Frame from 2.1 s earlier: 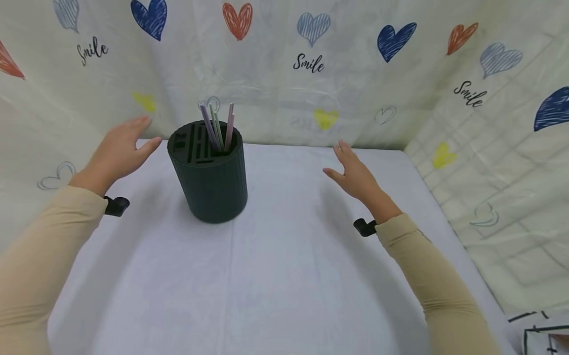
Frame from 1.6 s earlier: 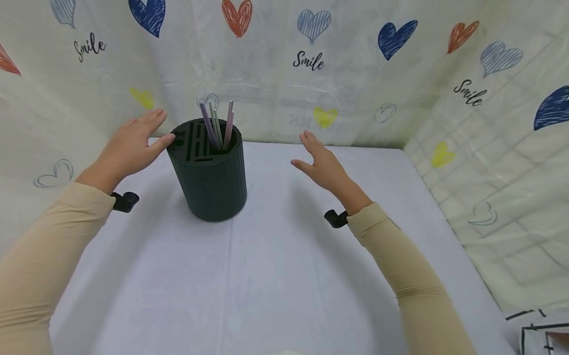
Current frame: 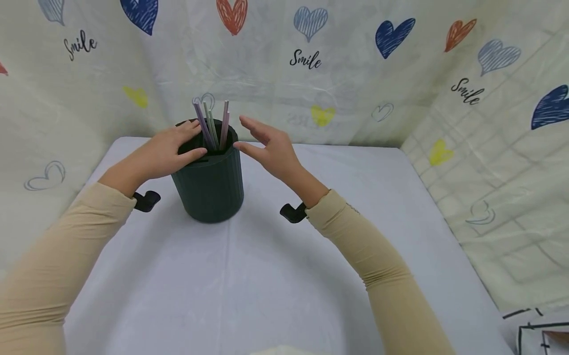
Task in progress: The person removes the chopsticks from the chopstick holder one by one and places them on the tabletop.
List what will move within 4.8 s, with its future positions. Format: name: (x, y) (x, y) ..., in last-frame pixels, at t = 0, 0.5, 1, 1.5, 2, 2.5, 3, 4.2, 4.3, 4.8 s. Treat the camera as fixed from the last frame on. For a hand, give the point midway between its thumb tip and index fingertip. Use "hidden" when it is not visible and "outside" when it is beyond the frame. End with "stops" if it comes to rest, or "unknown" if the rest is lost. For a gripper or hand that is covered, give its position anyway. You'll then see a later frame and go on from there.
pink chopstick: (225, 126) (225, 126) (224, 126) (224, 126) (225, 122) (232, 103) (260, 74) (271, 178) (269, 184) (270, 190)
right hand: (244, 131) (237, 125) (232, 124) (228, 127) (231, 110) (240, 83) (282, 43) (284, 134) (282, 140) (281, 157)

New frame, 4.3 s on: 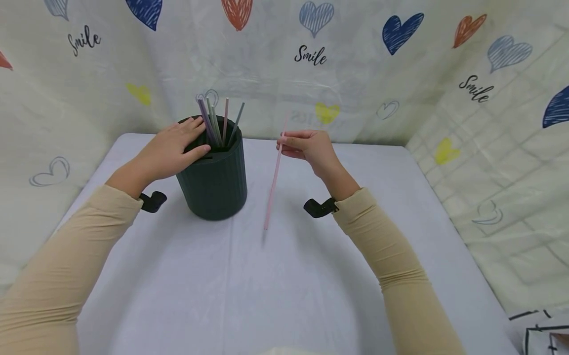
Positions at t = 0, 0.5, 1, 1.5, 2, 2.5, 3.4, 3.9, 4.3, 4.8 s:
pink chopstick: (274, 181) (274, 188) (272, 196) (268, 205) (267, 210) (267, 214) stops
right hand: (287, 138) (285, 155) (280, 164) (276, 174) (276, 180) (275, 184) (274, 167) (267, 147) (259, 132) (248, 116)

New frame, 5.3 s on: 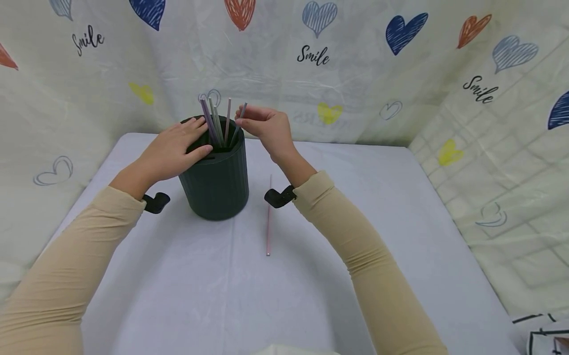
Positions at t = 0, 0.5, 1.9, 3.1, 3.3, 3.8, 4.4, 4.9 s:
blue chopstick: (239, 124) (239, 116) (260, 83) (299, 155) (297, 164) (293, 190) (289, 203) (286, 211)
right hand: (244, 114) (245, 101) (281, 42) (313, 112) (309, 123) (302, 150) (296, 167) (293, 178)

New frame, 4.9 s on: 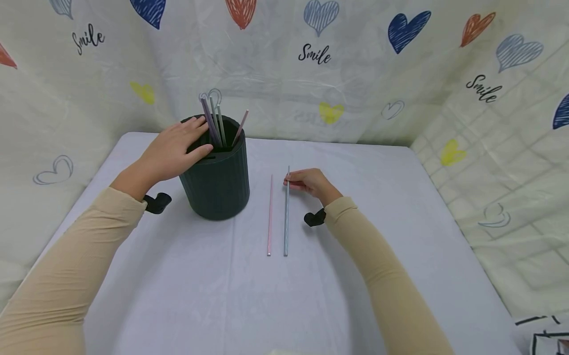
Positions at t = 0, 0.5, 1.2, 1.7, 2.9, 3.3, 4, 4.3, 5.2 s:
pink chopstick: (240, 128) (240, 128) (240, 128) (240, 128) (240, 128) (239, 130) (245, 108) (251, 100) (320, 84)
right hand: (294, 177) (293, 179) (296, 177) (292, 152) (251, 122) (246, 121) (254, 87) (267, 71) (356, 42)

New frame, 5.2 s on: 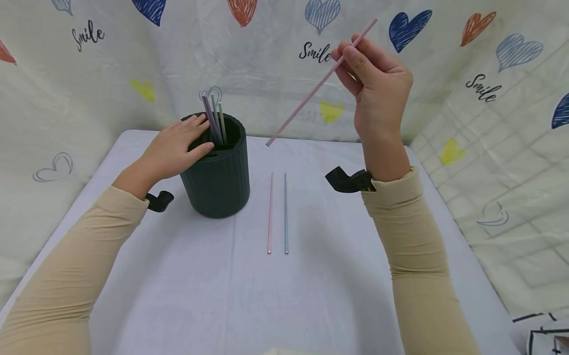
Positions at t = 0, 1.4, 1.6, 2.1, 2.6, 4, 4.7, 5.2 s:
pink chopstick: (322, 83) (310, 193) (306, 199) (302, 205) (300, 209) (298, 213) stops
right hand: (359, 41) (316, 155) (311, 161) (308, 169) (305, 176) (297, 155) (261, 126) (232, 120)

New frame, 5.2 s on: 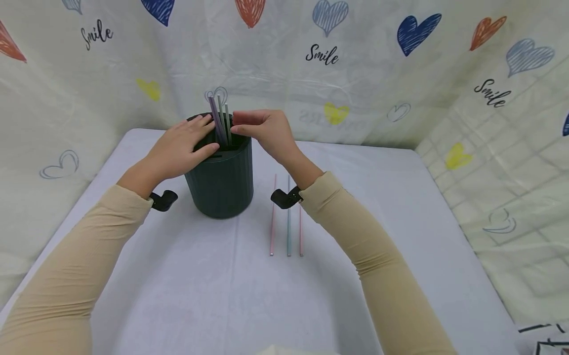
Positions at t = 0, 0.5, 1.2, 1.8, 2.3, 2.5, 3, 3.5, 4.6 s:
pale green chopstick: (229, 125) (228, 124) (246, 96) (297, 71) (328, 128) (330, 152) (323, 183) (318, 198) (314, 215)
right hand: (239, 121) (233, 121) (253, 79) (327, 33) (343, 95) (342, 119) (332, 153) (326, 168) (321, 187)

